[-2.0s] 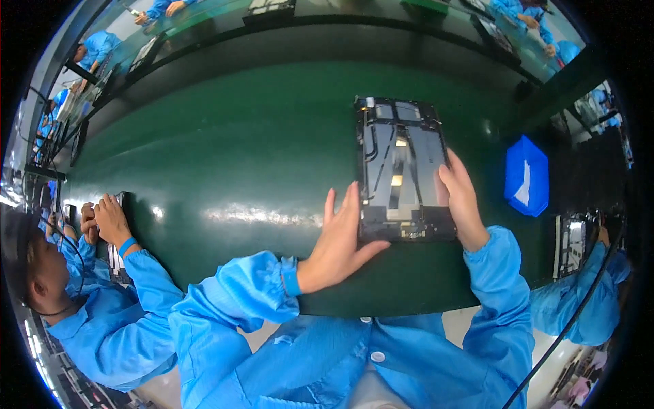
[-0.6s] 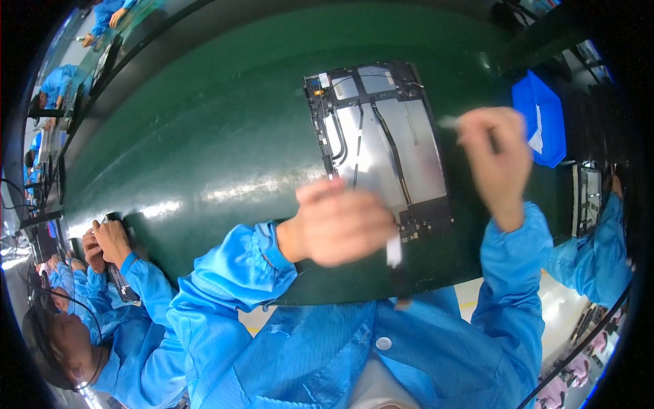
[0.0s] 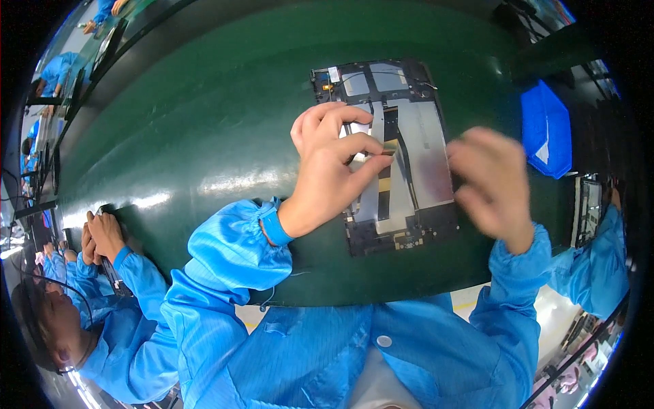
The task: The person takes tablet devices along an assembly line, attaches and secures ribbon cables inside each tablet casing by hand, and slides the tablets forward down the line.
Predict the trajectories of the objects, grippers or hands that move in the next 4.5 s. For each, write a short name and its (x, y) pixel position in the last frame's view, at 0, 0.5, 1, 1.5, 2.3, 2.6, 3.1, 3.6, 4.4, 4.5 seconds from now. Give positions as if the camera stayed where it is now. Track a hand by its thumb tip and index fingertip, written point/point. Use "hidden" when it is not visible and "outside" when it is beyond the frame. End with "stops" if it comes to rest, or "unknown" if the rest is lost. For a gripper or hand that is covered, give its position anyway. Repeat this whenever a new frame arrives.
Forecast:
left hand: (381, 162)/(376, 157) (386, 155)/(385, 128) (434, 186)/(432, 171) (432, 212)/(426, 208) (431, 265)/(434, 252) (405, 173)/(402, 169) (408, 169)/(398, 165) (406, 172)/(396, 165) stops
right hand: (459, 188)/(455, 158) (412, 205)/(400, 173) (450, 185)/(457, 181) (438, 194)/(434, 185) (460, 181)/(467, 181) (561, 129)/(565, 122) (424, 220)/(424, 213) stops

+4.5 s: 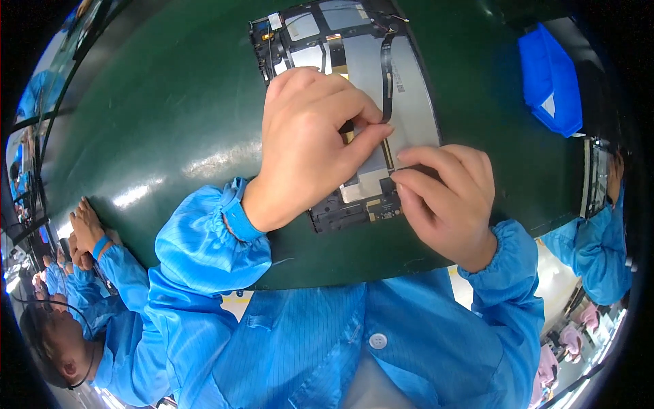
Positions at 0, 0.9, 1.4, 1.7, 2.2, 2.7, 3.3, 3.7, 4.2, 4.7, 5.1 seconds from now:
open tablet casing with ribbon cables: (349, 110) (349, 110) (349, 110) (346, 104) (251, 26) (107, 25) stops
open tablet casing with ribbon cables: outside outside outside outside outside outside outside outside outside (422, 106) (428, 118)
left hand: (380, 130)/(363, 124) (381, 129)/(360, 123) (367, 122)/(364, 61) (318, 103)/(263, 52) (308, 155)/(251, 109) (351, 123)/(368, 98) (353, 112)/(366, 102) (362, 98)/(376, 89) (366, 64)/(308, 13) (368, 180)/(318, 119) (403, 148)/(394, 91)
right hand: (406, 187)/(406, 177) (407, 187)/(407, 175) (399, 209)/(399, 178) (397, 156)/(399, 88) (345, 9)/outside outside outside outside unknown

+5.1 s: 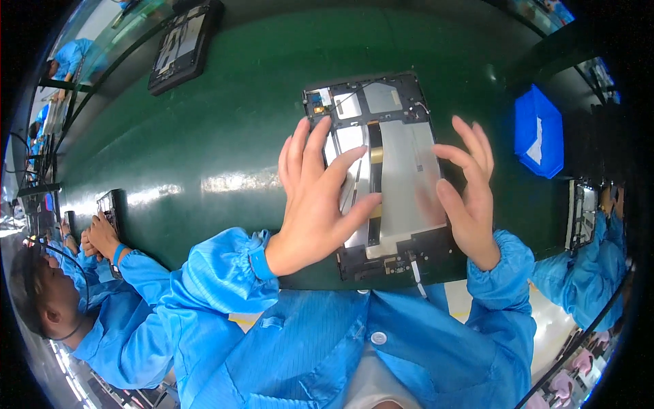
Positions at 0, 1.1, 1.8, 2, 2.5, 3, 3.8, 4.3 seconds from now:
left hand: (365, 195)/(361, 152) (366, 276)/(375, 271) (373, 177)/(365, 170) (372, 177)/(359, 172) (372, 171)/(362, 161) (363, 159)/(364, 122) (393, 257)/(414, 258) (383, 261)/(400, 262)
right hand: (441, 182)/(438, 149) (393, 238)/(397, 225) (559, 135)/(567, 128) (457, 213)/(452, 187) (395, 254)/(384, 216) (428, 255)/(401, 249) (412, 234)/(408, 228) (412, 240)/(412, 232)

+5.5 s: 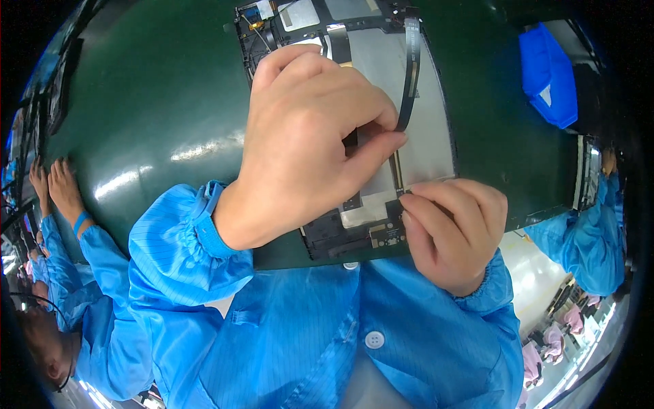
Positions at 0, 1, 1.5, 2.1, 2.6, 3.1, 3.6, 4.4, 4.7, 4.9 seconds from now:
open tablet casing with ribbon cables: (353, 121) (353, 121) (353, 121) (353, 121) (353, 121) (353, 121) (353, 121) (328, 115) (329, 122) (321, 120)
left hand: (384, 136)/(372, 129) (366, 145)/(344, 144) (368, 145)/(344, 141) (372, 144)/(351, 139) (374, 143)/(347, 143) (367, 144)/(343, 144) (321, 120)/(302, 30) (282, 145)/(236, 78) (284, 151)/(238, 77) (280, 164)/(238, 87)
right hand: (410, 212)/(408, 198) (399, 224)/(394, 210) (399, 224)/(396, 210) (402, 221)/(401, 207) (401, 222)/(398, 211) (395, 226)/(392, 213) (368, 217)/(373, 151) (393, 176)/(350, 72) (391, 170)/(343, 75) (391, 142)/(377, 45)

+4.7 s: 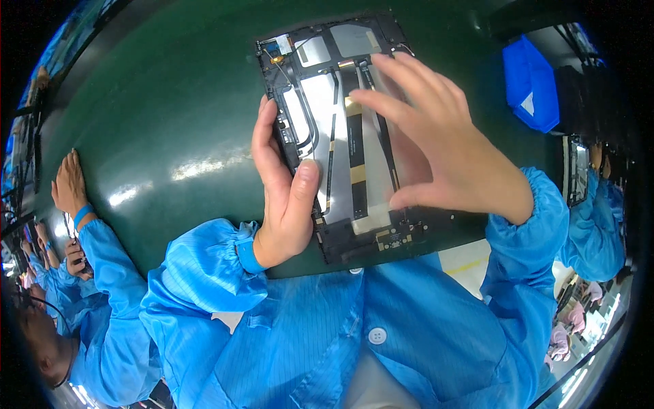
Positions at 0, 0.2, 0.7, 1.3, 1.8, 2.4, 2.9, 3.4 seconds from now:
open tablet casing with ribbon cables: (354, 138) (350, 135) (324, 89) outside stops
left hand: (314, 162)/(267, 99) (312, 172)/(266, 108) (299, 183)/(256, 101) (300, 105)/(288, 79) (347, 205)/(366, 211) (338, 212)/(357, 214) (351, 140)/(348, 136) (349, 143)/(345, 130)
right hand: (397, 180)/(360, 100) (395, 155)/(384, 74) (432, 129)/(441, 58) outside (402, 184)/(396, 172) (364, 192)/(366, 183) (559, 96)/(562, 95) (395, 242)/(369, 201)

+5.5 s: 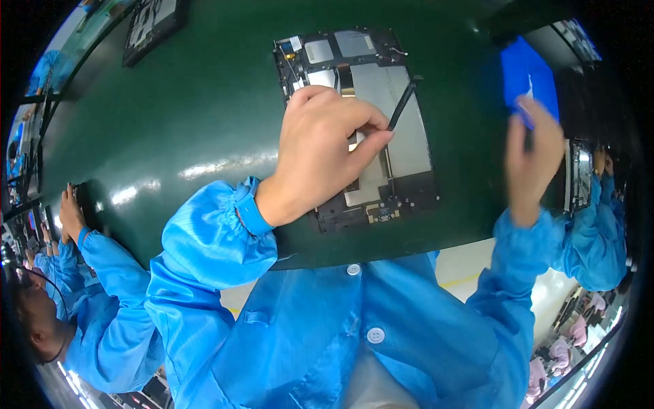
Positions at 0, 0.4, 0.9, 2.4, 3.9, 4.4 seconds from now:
open tablet casing with ribbon cables: (360, 127) (360, 127) (360, 127) (360, 127) (311, 10) outside
left hand: (386, 135)/(380, 129) (381, 133)/(374, 126) (370, 134)/(365, 127) (374, 134)/(369, 128) (291, 107)/(250, 69) (300, 89)/(292, 63)
right hand: (530, 120)/(532, 108) (404, 201)/(401, 186) (403, 191)/(397, 184) (410, 194)/(403, 185) (362, 7)/outside (308, 68)/(292, 53)

